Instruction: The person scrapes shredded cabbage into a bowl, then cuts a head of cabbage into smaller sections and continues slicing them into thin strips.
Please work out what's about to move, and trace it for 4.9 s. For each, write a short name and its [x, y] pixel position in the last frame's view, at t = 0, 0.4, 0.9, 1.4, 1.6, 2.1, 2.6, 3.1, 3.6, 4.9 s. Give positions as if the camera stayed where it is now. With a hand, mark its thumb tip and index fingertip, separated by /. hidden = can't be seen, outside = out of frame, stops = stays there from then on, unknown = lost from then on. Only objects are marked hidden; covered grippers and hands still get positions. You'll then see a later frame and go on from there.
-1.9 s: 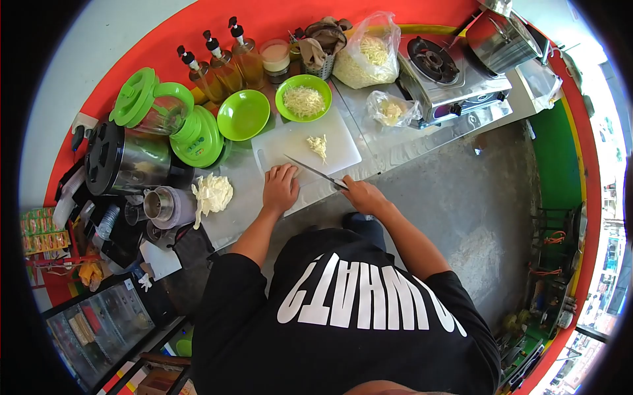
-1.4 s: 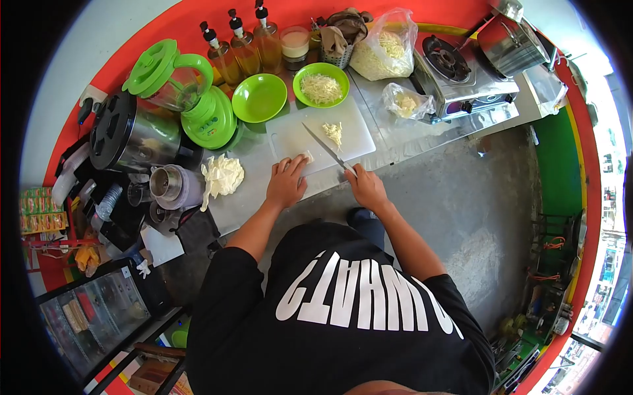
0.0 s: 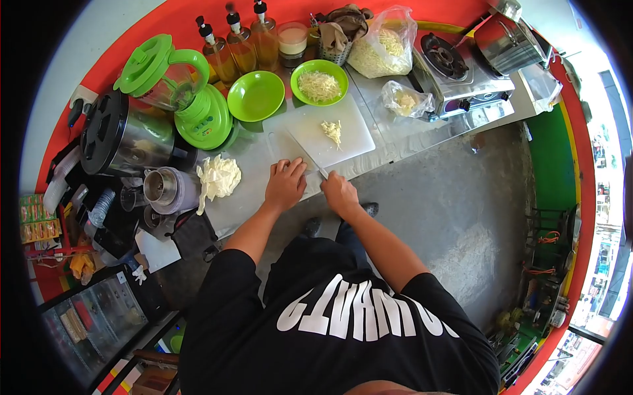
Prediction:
kitchen knife: [313, 160] [309, 157] [307, 159] [308, 163] [306, 157] [308, 162] [304, 155] stops
right hand: [327, 183]/[333, 184] [323, 182]/[330, 183] [317, 184]/[328, 185] [318, 187]/[329, 189] [317, 178]/[328, 178] [317, 184]/[327, 183] [315, 182]/[325, 178] [312, 184]/[322, 183] [311, 177]/[320, 174] [310, 184]/[320, 181]

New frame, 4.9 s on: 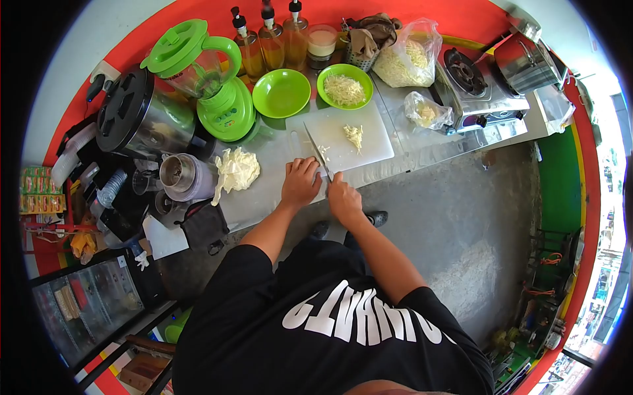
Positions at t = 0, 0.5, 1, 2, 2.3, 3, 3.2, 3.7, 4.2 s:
kitchen knife: [320, 156] [319, 158] [319, 157] [318, 161] [331, 154] [360, 143] [337, 153] [355, 145] [350, 151]
left hand: [319, 176]/[318, 165] [317, 174]/[316, 165] [317, 175]/[316, 165] [317, 174]/[315, 163] [317, 173]/[313, 164] [318, 181]/[309, 164] [321, 187]/[307, 165] [320, 189]/[305, 166] [321, 193]/[310, 168]
right hand: [328, 185]/[339, 184] [327, 186]/[337, 184] [330, 186]/[338, 184] [327, 189]/[337, 188] [335, 181]/[346, 179] [372, 171]/[379, 166] [357, 174]/[363, 168] [372, 168]/[377, 164] [371, 172]/[375, 169]

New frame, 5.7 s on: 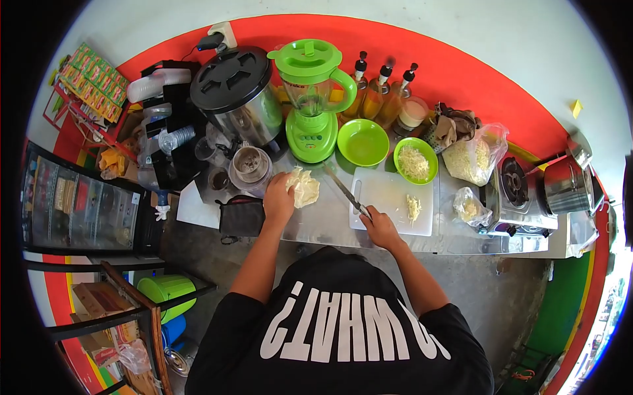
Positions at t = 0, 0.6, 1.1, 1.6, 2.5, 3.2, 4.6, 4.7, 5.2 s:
kitchen knife: [349, 195] [378, 204] [400, 212] [404, 211] [393, 202] [391, 210] [389, 206] stops
pale cabbage leaf section: [293, 179] [293, 174] [383, 198] [385, 205] stops
left hand: [292, 189]/[291, 172] [302, 174]/[300, 169] [375, 201]/[377, 196] [379, 210]/[385, 203] [377, 215]/[387, 208] [379, 217]/[388, 209] [381, 214]/[386, 208] stops
right hand: [361, 217]/[366, 214] [387, 228]/[392, 227] [407, 236]/[411, 235] [410, 237]/[414, 233] [398, 227]/[403, 225] [393, 236]/[399, 234] [393, 231]/[398, 228] [391, 234]/[397, 232] [388, 235]/[395, 226]

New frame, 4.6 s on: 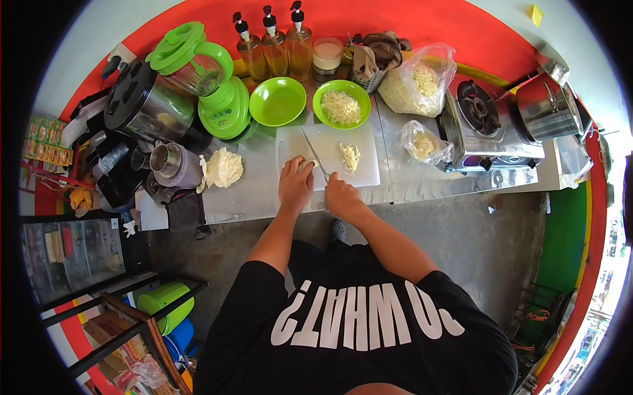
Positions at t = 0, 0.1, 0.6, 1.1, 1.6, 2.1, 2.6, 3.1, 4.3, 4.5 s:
right hand: [328, 188]/[336, 184] [329, 192]/[337, 188] [326, 194]/[332, 181] [328, 194]/[333, 180] [328, 201]/[333, 189] [326, 195]/[330, 183] [327, 192]/[329, 179] [326, 198]/[328, 186] [323, 200]/[326, 188] [320, 194]/[325, 179]

